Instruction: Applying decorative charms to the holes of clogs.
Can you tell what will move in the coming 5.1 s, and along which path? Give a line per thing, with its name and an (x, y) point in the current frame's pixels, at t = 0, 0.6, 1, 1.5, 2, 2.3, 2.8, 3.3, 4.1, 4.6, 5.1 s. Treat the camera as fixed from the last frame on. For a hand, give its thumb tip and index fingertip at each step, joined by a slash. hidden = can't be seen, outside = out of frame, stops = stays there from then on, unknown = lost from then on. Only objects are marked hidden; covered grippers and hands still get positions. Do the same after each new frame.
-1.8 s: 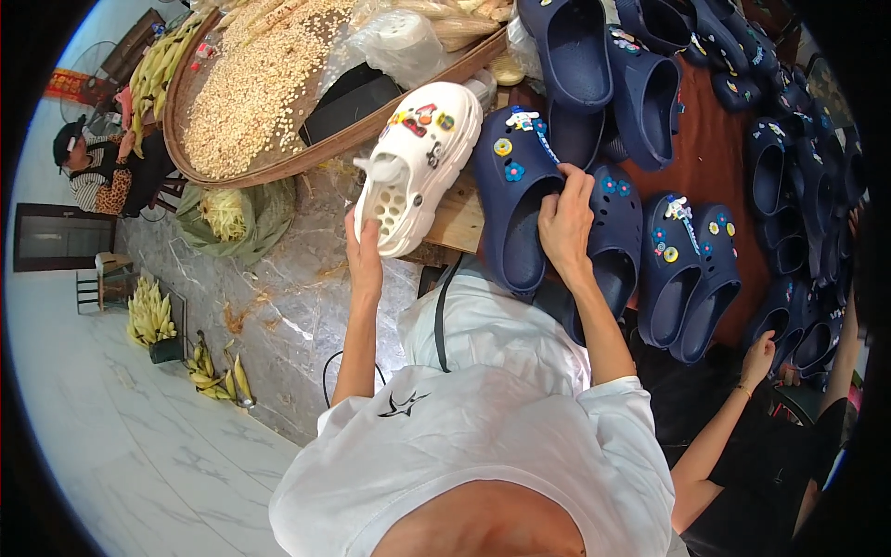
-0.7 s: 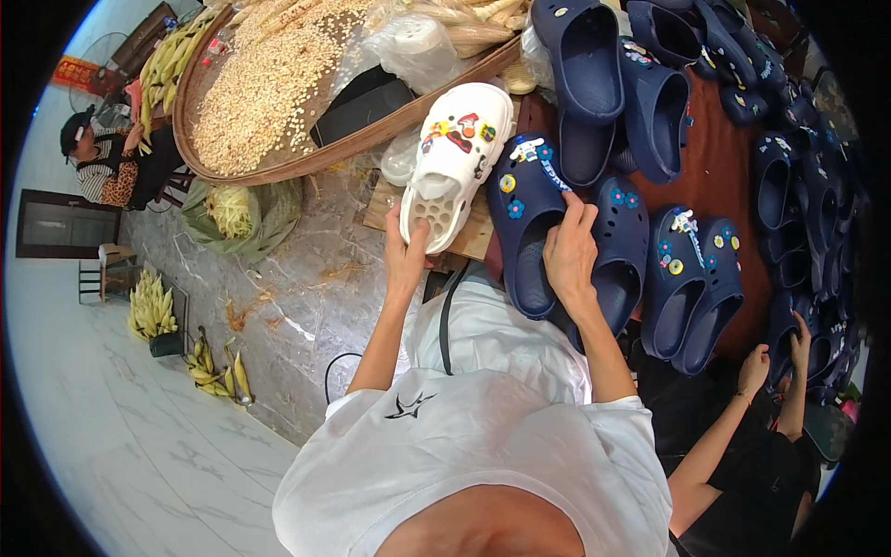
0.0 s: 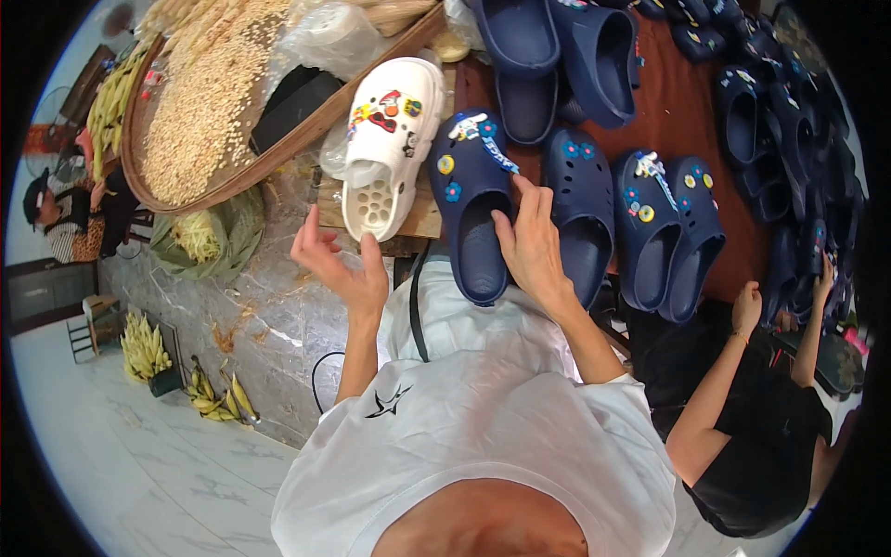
navy blue clog: (472, 203) (469, 198) (472, 214) (483, 214) (483, 214) (478, 213) (472, 217) (468, 215) (467, 219) stops
blue and white lettering charm: (498, 153) (498, 153) (498, 153) (516, 189) (522, 180) (530, 183) hidden hidden hidden hidden hidden
white cartoon puppy charm: (468, 127) (468, 127) (468, 127) (468, 127) (468, 127) (468, 127) (468, 127) (493, 165) hidden hidden hidden
blue flower charm: (489, 128) (489, 128) (489, 128) (489, 128) (489, 128) (489, 128) (489, 128) (489, 128) (489, 128) (506, 182) hidden
left hand: (369, 229)/(321, 208) (491, 181)/(501, 188) (485, 225)/(495, 228) (487, 209)/(493, 199) (486, 212)/(492, 204) (474, 216)/(481, 203) (481, 226)/(483, 207) (487, 227)/(489, 201) (461, 238)/(465, 200) (469, 243)/(483, 201) (473, 238)/(479, 204)
right hand: (507, 213)/(522, 178) (554, 220)/(584, 186) (560, 208)/(581, 182) (505, 196)/(528, 186) (522, 193)/(533, 187) (534, 194)/(541, 187) (522, 187)/(532, 167) (487, 175)/(504, 151) (522, 186)/(530, 182) (490, 185)/(527, 182) (518, 183)/(530, 181)

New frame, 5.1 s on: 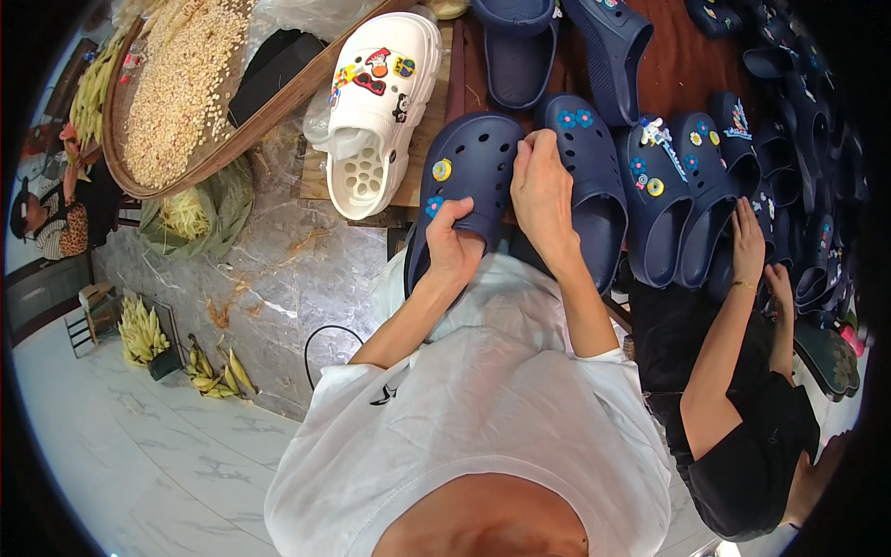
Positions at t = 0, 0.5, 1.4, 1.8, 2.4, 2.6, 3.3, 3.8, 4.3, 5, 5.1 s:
navy blue clog: (468, 189) (465, 193) (441, 209) (443, 207) (440, 207) (448, 203) (454, 206) (444, 202) (455, 197) (447, 194) (457, 183)
round yellow charm: (441, 170) (441, 170) (460, 181) (476, 181) (487, 164) (490, 159) (526, 131) stops
blue flower charm: (434, 206) (434, 206) (434, 206) (434, 206) (434, 206) (434, 206) (434, 206) (434, 206) (467, 220) hidden hidden
left hand: (469, 206)/(476, 168) (422, 187)/(451, 171) (443, 199)/(470, 180) (435, 200)/(472, 184) (439, 202)/(471, 181) (430, 199)/(464, 181) (421, 210)/(447, 192) (422, 220)/(448, 213) (433, 231)/(460, 226) (437, 220)/(458, 208) (437, 214)/(458, 203)
right hand: (519, 147)/(532, 145) (540, 153)/(535, 135) (469, 180)/(501, 170) (459, 183)/(495, 176) (480, 174)/(494, 174) (492, 155)/(500, 157) (536, 142)/(546, 134) (443, 238)/(480, 206) (452, 229)/(487, 205) (467, 201)/(480, 195) (487, 181)/(496, 176)

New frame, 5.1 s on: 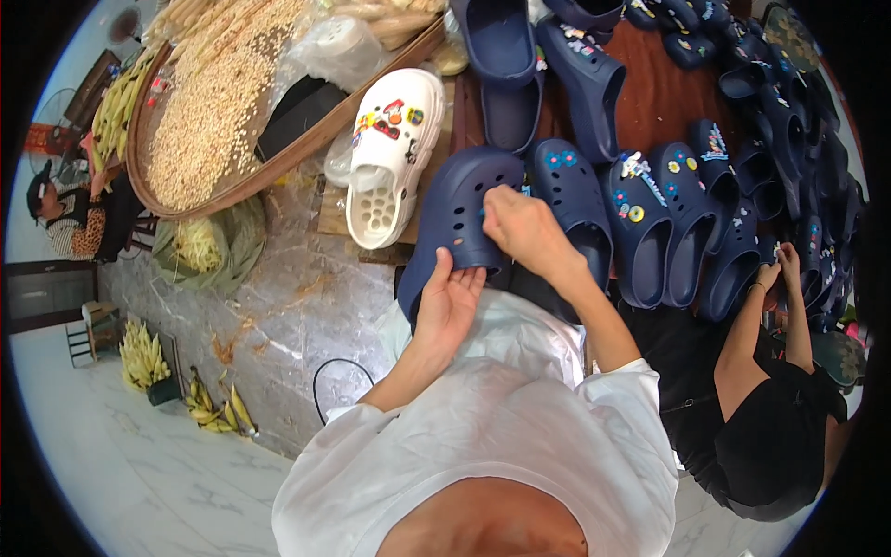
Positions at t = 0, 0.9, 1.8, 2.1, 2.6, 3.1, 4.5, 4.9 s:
navy blue clog: (457, 220) (469, 200) (499, 125) (507, 40) outside outside stops
navy clog with golf and daisy charms: (496, 33) (496, 33) (622, 16) (626, 71) (577, 123) (564, 156) (479, 244) (478, 244)
left hand: (440, 248)/(458, 240) (425, 247)/(443, 234) (446, 160)/(473, 148) (465, 38)/(486, 21) outside (509, 55)/(498, 36) (467, 262)/(467, 237) (466, 243)/(466, 237)
right hand: (482, 218)/(490, 213) (535, 142)/(545, 113) (611, 121)/(630, 108) (612, 182)/(632, 173) (559, 243)/(577, 233) (535, 277)/(550, 266) (494, 216)/(503, 203) (496, 216)/(500, 205)

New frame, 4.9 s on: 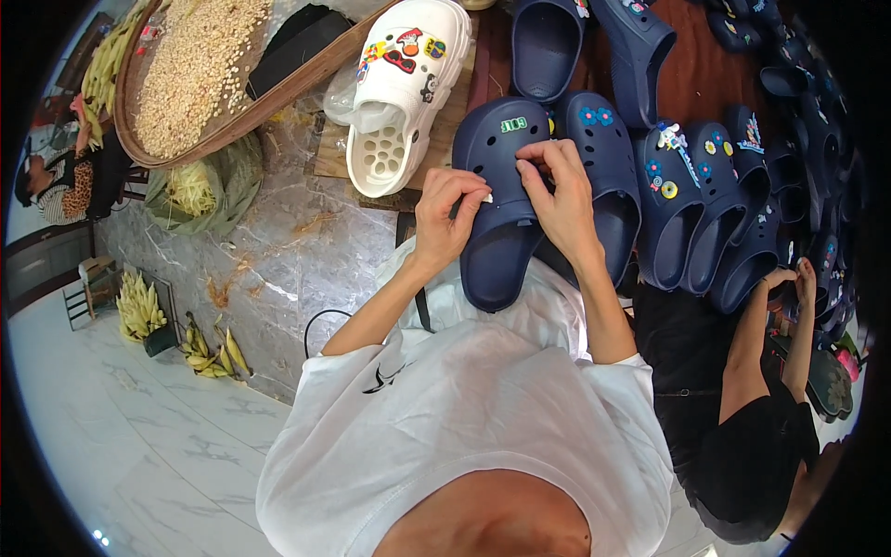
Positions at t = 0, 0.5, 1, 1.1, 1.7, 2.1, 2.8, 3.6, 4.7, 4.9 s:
navy clog with golf and daisy charms: (500, 199) (503, 199) (503, 199) (505, 200) (504, 199) (504, 200) (491, 193) (469, 201) (490, 191) (490, 189)
left hand: (484, 194)/(483, 188) (511, 217)/(486, 152) unknown
right hand: (520, 168)/(526, 157) (506, 136)/(523, 117) (500, 129)/(515, 118) (499, 130)/(515, 117) (497, 120)/(516, 110) (513, 110)/(526, 112) (551, 128)/(556, 124) (504, 140)/(501, 133) (540, 150)/(543, 127) (537, 149)/(540, 129)

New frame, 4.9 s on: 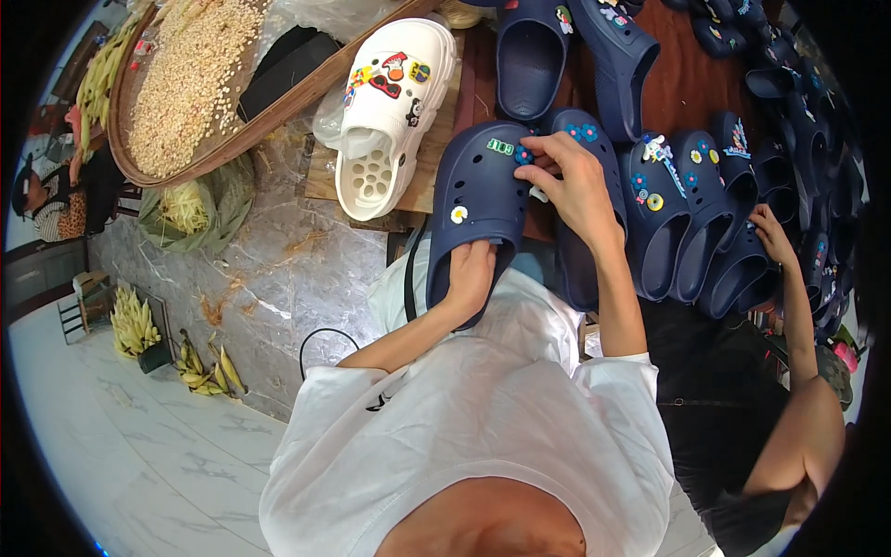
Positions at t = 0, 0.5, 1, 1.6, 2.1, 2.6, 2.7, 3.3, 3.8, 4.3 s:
navy clog with golf and daisy charms: (479, 209) (481, 212) (472, 221) (468, 224) hidden hidden hidden hidden hidden hidden
blue flower charm: (523, 155) (522, 154) (519, 176) (518, 190) (513, 204) (514, 212) (506, 209) (502, 218) (484, 224) (486, 214)
left hand: (484, 234)/(490, 223) (464, 201)/(472, 187) (452, 211)/(464, 196) (466, 203)/(481, 189) unknown
right hand: (524, 168)/(527, 148) (528, 156)/(530, 142) (522, 177)/(516, 136) (525, 192)/(525, 179) (518, 205)/(524, 188) (518, 210)/(534, 196) (508, 211)/(521, 200) (505, 216)/(518, 175) (481, 226)/(498, 184) (511, 196)/(519, 166)

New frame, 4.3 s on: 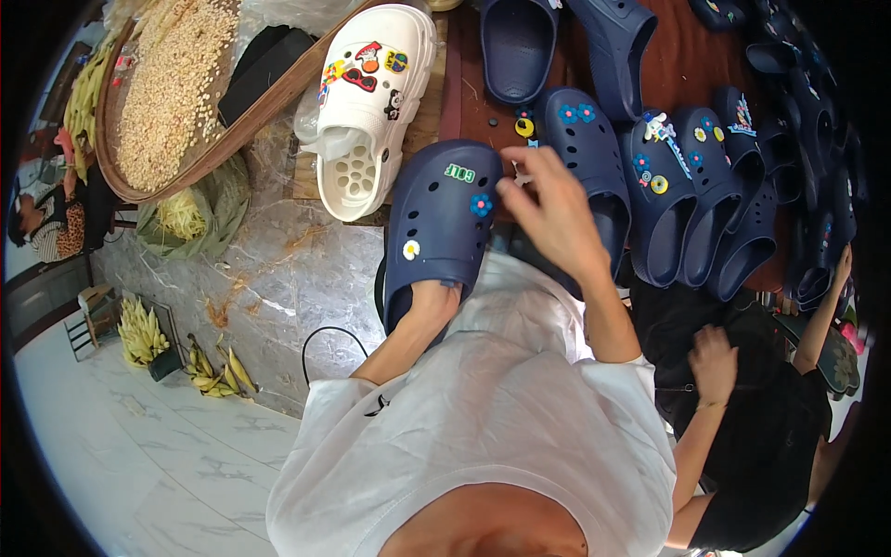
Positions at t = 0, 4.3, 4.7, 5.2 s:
blue flower charm: (523, 114) (523, 114) (515, 119) (507, 124)
right hand: (506, 184)/(513, 152) (537, 149)/(530, 135) (526, 137)/(528, 119) (527, 125)/(525, 113)

